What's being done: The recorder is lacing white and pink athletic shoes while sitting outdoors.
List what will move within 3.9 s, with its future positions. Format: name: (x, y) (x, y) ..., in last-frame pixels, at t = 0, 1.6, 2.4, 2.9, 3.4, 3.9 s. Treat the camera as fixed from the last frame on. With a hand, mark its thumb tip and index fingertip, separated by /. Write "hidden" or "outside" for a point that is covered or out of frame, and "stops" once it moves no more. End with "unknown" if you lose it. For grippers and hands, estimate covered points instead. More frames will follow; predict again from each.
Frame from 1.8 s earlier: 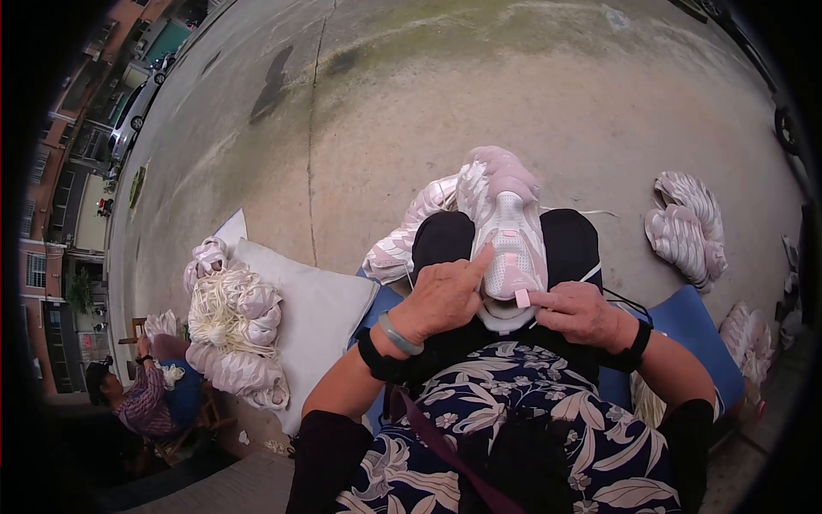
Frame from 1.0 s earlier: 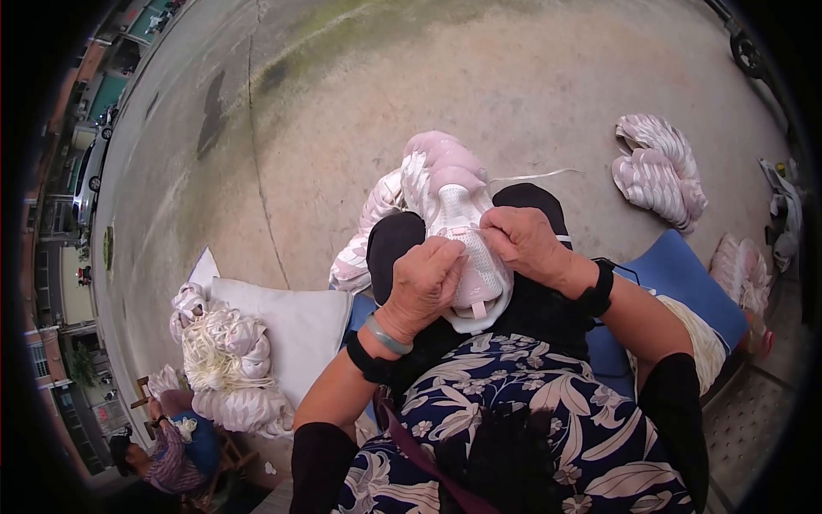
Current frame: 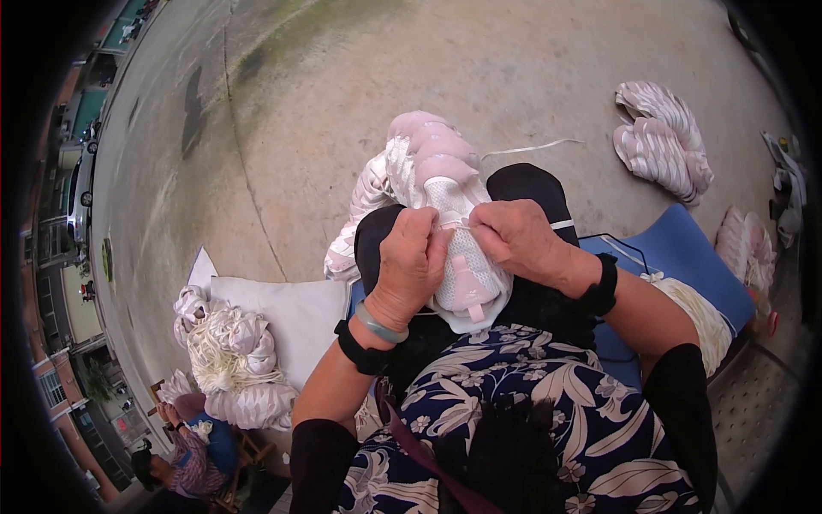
white flat shoelace: (460, 224) (460, 221) (460, 222) (452, 223) (544, 221) (545, 210)
left hand: (447, 231)/(441, 219) (448, 226)/(439, 219) (444, 247)/(434, 232) (438, 237)/(438, 228) (436, 231)/(434, 225) (430, 211)/(423, 215)
right hand: (478, 228)/(480, 227) (477, 224)/(477, 226) (476, 223)/(478, 218) (464, 219)/(467, 218) (450, 216)/(451, 214) (444, 214)/(450, 209)

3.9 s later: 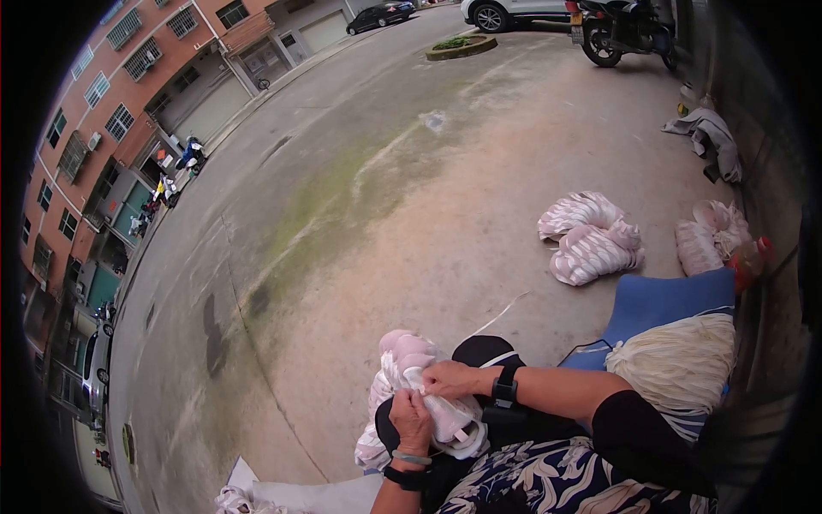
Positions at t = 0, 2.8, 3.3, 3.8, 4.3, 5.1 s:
white and pink shoe upper: (443, 406) (422, 409) (443, 405) (445, 405) (442, 407) (436, 411)
white flat shoelace: (495, 360) (415, 393) (435, 387) (435, 384) (433, 386) (421, 402)
left hand: (416, 391)/(413, 396) (257, 468)/(258, 483) (436, 410)/(432, 416) (438, 401)/(434, 396) (430, 404)/(428, 396) (404, 403)/(409, 403)
right hand: (427, 391)/(432, 387) (640, 153)/(639, 159) (468, 382)/(471, 383) (445, 378)/(447, 376) (439, 387)/(445, 385) (442, 422)/(427, 405)

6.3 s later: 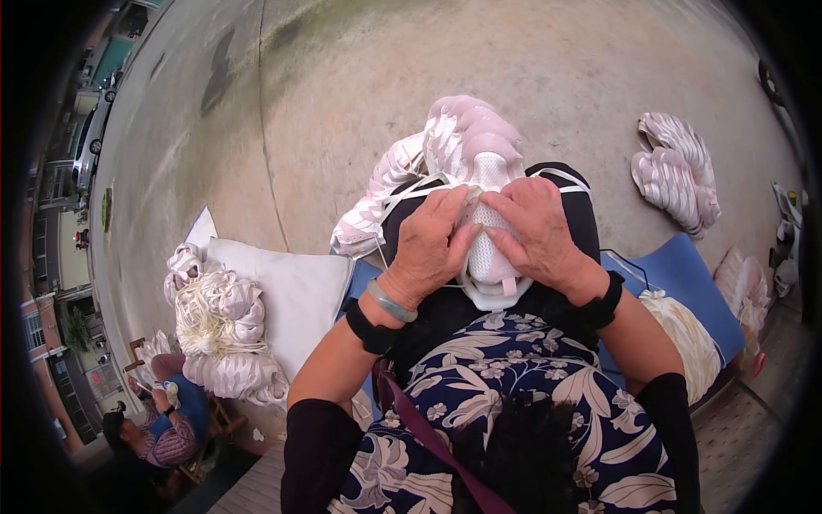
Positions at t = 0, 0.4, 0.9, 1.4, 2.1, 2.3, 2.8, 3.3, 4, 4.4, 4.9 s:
white flat shoelace: (469, 189) (461, 186) (460, 190) (464, 182) (471, 196) (483, 209) stops
left hand: (477, 227)/(470, 189) (465, 232)/(459, 204) (463, 220)/(459, 210) (463, 209)/(467, 200) (464, 214)/(461, 206) (458, 218)/(447, 208) (458, 208)/(446, 179) (448, 190)/(455, 182) (456, 198)/(461, 188) (460, 201)/(460, 204) (441, 196)/(435, 204)
right hand: (494, 234)/(487, 198) (479, 218)/(482, 196) (481, 218)/(484, 202) (480, 206)/(485, 194) (482, 222)/(486, 216) (575, 267)/(580, 266) (633, 276)/(642, 274) (540, 250)/(541, 230) (536, 251)/(541, 252) (536, 239)/(542, 244) (533, 236)/(542, 260)

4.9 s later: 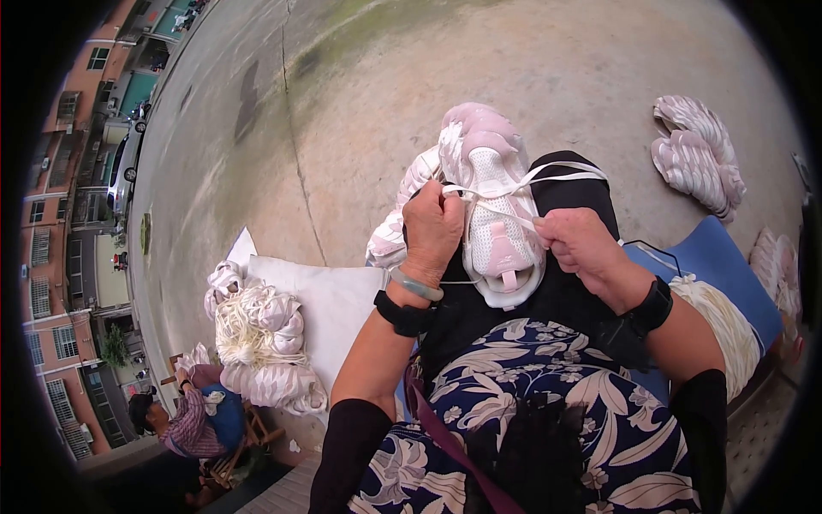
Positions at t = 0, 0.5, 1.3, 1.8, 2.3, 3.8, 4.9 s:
white flat shoelace: (491, 198) (496, 206) (510, 192) (516, 193) (524, 214) (506, 198) (490, 195)
left hand: (448, 194)/(444, 202) (473, 205)/(466, 206) (486, 198)/(479, 181) (499, 207)/(491, 207) (504, 206)/(493, 205) (494, 224)/(489, 221) (171, 341)/(185, 350)
right hand: (536, 220)/(548, 244) (599, 254)/(609, 277) (521, 251)/(533, 196) (527, 232)/(530, 176) (526, 222)/(523, 188) (525, 214)/(521, 184) (541, 165)/(539, 160)

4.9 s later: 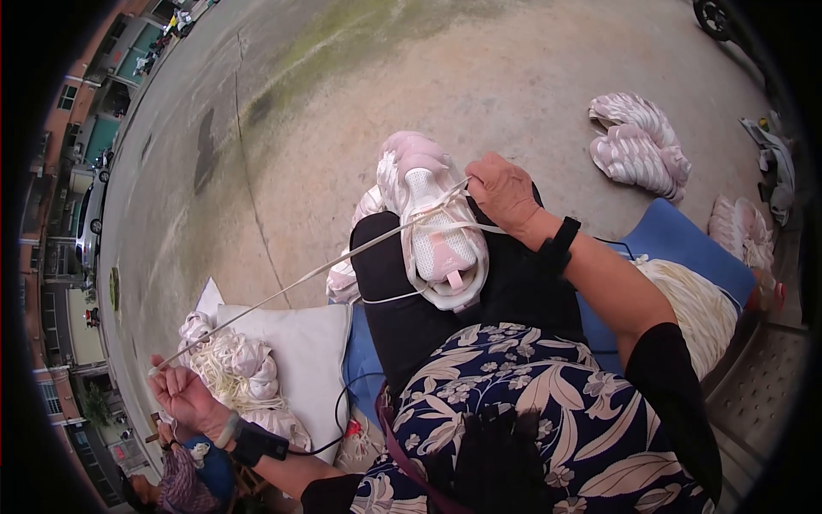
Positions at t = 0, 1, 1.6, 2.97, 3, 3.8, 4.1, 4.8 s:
white and pink shoe upper: (442, 236) (439, 238) (429, 255) (436, 238) stops
white flat shoelace: (426, 213) (419, 232) (414, 233) (429, 234) (429, 234) (514, 249) (530, 307) (426, 238)
left hand: (148, 378)/(162, 386) (194, 465)/(203, 469) (164, 352)/(162, 350) (429, 238)/(423, 203) (430, 238)/(424, 203) (484, 299)/(491, 292) (502, 324)/(495, 325) (510, 312)/(506, 311)
right hand: (473, 180)/(471, 176) (454, 192)/(447, 197) (723, 159)/(701, 122) (435, 229)/(426, 232) (435, 230)/(426, 232) (614, 98)/(604, 103) (589, 139)/(590, 148) (461, 209)/(460, 206)

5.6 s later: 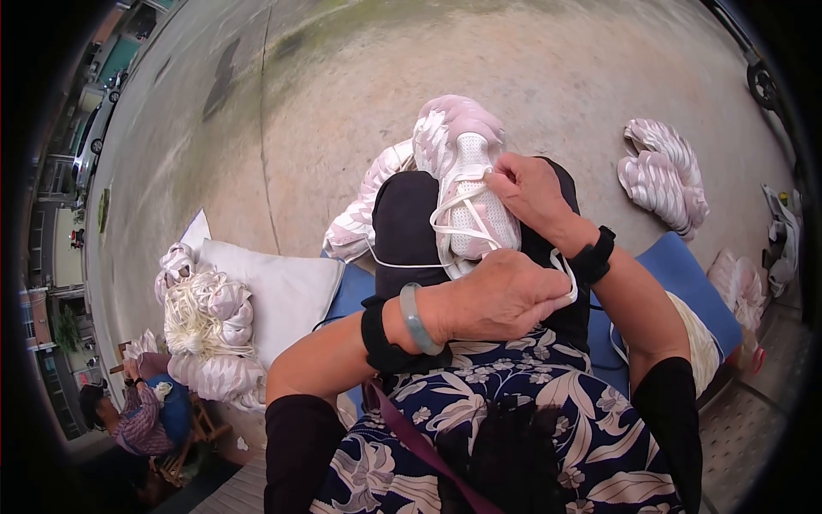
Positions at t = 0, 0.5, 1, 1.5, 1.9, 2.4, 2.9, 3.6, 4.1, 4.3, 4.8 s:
white and pink shoe upper: (477, 208) (477, 207) (481, 205) (482, 206) (484, 205) (471, 224) (473, 215) (479, 210) (493, 208) (492, 210) (479, 213)
white flat shoelace: (467, 206) (467, 207) (472, 197) (483, 181) (481, 196) (455, 232) (479, 221) (482, 214) (488, 212) (487, 217) (480, 223)
left hand: (561, 303)/(552, 304) (558, 301)/(553, 300) (552, 301)/(550, 300) (550, 301)/(554, 299) (550, 306)/(548, 304) (555, 301)/(548, 301) (562, 303)/(546, 303) (542, 302)/(533, 303) (548, 305)/(540, 306) stops
right hand: (497, 177)/(503, 181) (498, 171)/(506, 178) (514, 157)/(523, 164) (538, 168)/(542, 174) (466, 149)/(486, 145) (469, 187)/(472, 191) (458, 167)/(456, 166) (455, 158)/(462, 152) (490, 157)/(487, 154) (462, 160)/(464, 160) (460, 166)/(459, 167)

